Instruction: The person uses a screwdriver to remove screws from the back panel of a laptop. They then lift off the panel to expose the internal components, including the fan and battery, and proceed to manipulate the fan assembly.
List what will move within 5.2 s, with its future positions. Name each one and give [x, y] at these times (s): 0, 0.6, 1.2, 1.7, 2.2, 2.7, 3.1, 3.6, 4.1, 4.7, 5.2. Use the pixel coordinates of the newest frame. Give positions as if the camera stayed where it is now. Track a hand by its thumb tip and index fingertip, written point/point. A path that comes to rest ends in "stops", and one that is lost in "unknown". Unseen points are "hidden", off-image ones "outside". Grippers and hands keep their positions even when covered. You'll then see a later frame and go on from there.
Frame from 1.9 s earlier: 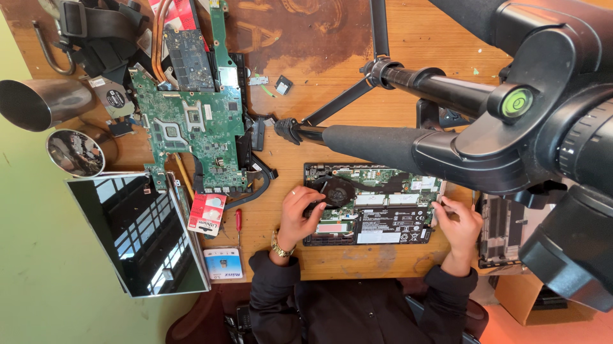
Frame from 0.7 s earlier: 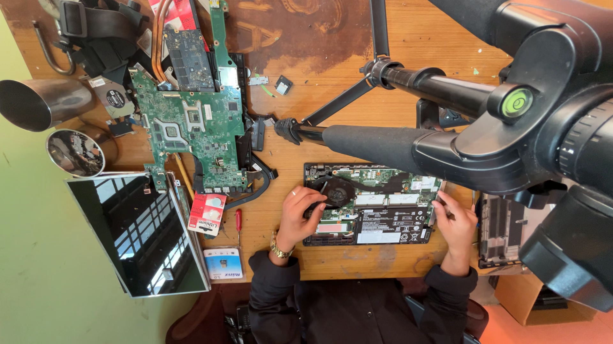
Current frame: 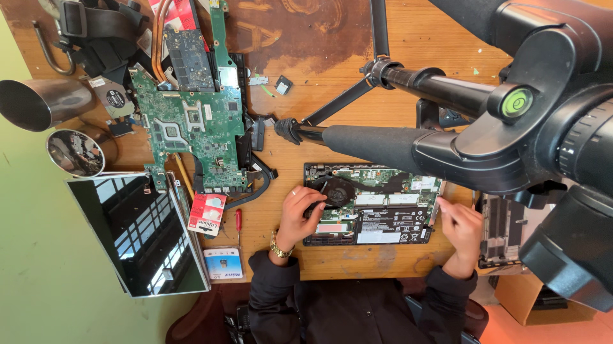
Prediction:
thin silver metal bracket: [438, 203] [438, 203] [439, 202] [440, 202] [442, 204] [461, 211] [457, 234] [447, 221] [522, 221] hidden hidden
left hand: [323, 203]/[324, 198] [323, 203]/[324, 197] [324, 201]/[324, 197] [324, 199]/[325, 196] [324, 199]/[325, 196] [324, 200]/[324, 196] [323, 200]/[324, 197] [324, 200]/[324, 196] [327, 202]/[324, 197] [329, 203]/[325, 201] [341, 211]/[334, 182]
right hand: [446, 206]/[443, 198] [446, 206]/[451, 196] [435, 205]/[444, 192] [435, 206]/[445, 193] [448, 211]/[441, 204] [456, 217]/[460, 208] [461, 236]/[455, 230] [450, 215]/[443, 213] [509, 221]/[513, 225] [434, 214]/[439, 207] [419, 210]/[423, 204]

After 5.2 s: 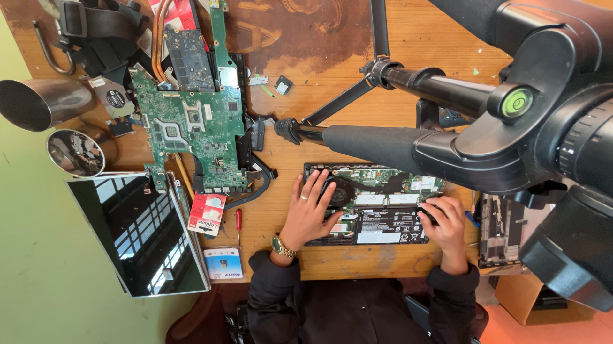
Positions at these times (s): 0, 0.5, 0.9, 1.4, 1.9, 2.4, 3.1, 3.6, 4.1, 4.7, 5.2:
left hand: [341, 211]/[334, 182] [329, 213]/[335, 189] [326, 210]/[334, 187] [326, 211]/[326, 183] [324, 212]/[327, 184] [328, 213]/[327, 184] [327, 214]/[327, 184] [324, 211]/[326, 187] [312, 205]/[322, 185] [305, 208]/[321, 187] [305, 208]/[321, 186]
right hand: [419, 211]/[423, 204] [420, 209]/[423, 205] [421, 209]/[423, 205] [400, 219]/[404, 212] [342, 232]/[339, 204] [349, 225]/[350, 201] [347, 230]/[350, 197] [344, 230]/[357, 193] [354, 212]/[354, 192] [353, 209]/[356, 204] [355, 203]/[353, 199]

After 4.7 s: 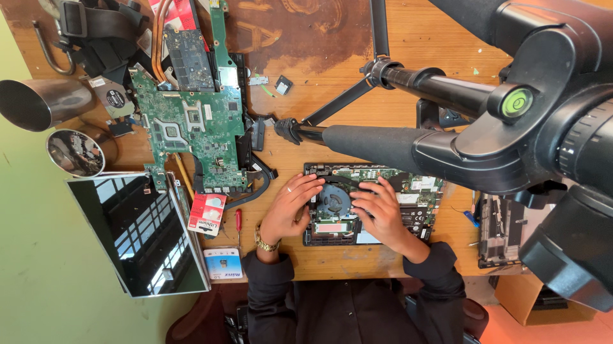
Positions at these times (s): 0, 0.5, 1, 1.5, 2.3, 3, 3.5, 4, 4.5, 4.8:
black laptop cooling fan: [333, 201] [336, 198] [350, 204] [352, 212] [330, 202] stops
left hand: [305, 208]/[321, 187] [304, 208]/[320, 186] [307, 207]/[319, 186] [302, 200]/[318, 184] [315, 203]/[318, 182] [309, 194]/[316, 180] [329, 213]/[325, 189] [332, 212]/[330, 190] [335, 217]/[332, 193] [330, 216]/[321, 197]
right hand: [352, 209]/[355, 204] [355, 203]/[352, 199] [362, 209]/[368, 205] [361, 216]/[365, 210] [344, 221]/[343, 208] [351, 206]/[334, 198] [360, 203]/[353, 192] [363, 206]/[349, 196] [362, 206]/[350, 194] [353, 204]/[351, 192]

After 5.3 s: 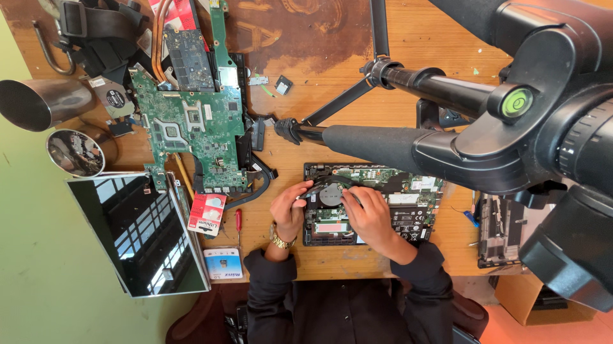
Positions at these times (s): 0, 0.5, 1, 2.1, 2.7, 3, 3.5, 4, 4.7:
right hand: [342, 200]/[344, 190] [326, 211]/[331, 202] [338, 210]/[333, 203] [325, 208]/[325, 201] [334, 224]/[325, 216] [335, 223]/[328, 210] [318, 230]/[312, 219] [325, 227]/[318, 216] [330, 229]/[321, 216]

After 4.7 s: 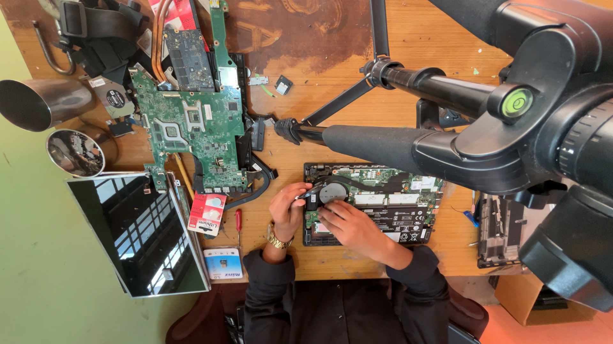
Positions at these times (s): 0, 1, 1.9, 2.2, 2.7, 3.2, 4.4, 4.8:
right hand: [330, 229]/[321, 216] [322, 232]/[322, 217] [316, 236]/[321, 219] [319, 237]/[322, 218] [323, 232]/[322, 217] [332, 224]/[323, 214] stops

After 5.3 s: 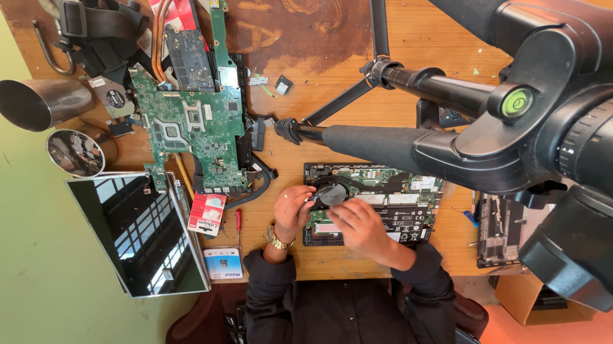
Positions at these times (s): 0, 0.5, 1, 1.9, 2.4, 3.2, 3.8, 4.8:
black laptop cooling fan: [321, 195] [334, 212] [343, 220] [335, 198] [333, 196] stops
small blue screwdriver: [470, 217] [470, 217] [470, 217] [470, 217] [470, 217] [470, 217] [470, 217] [481, 237]
left hand: [313, 197]/[308, 193] [322, 213]/[318, 208] [330, 225]/[330, 224] [326, 212]/[330, 191] [329, 210]/[328, 187] [332, 211]/[331, 189] [329, 206]/[330, 189] [351, 221]/[355, 213]
right hand: [340, 221]/[330, 211] [346, 217]/[351, 207] [362, 215]/[353, 211] [353, 201]/[351, 190] [352, 199]/[348, 190] [360, 199]/[352, 189] [382, 220]/[375, 214] [477, 233]/[482, 231]

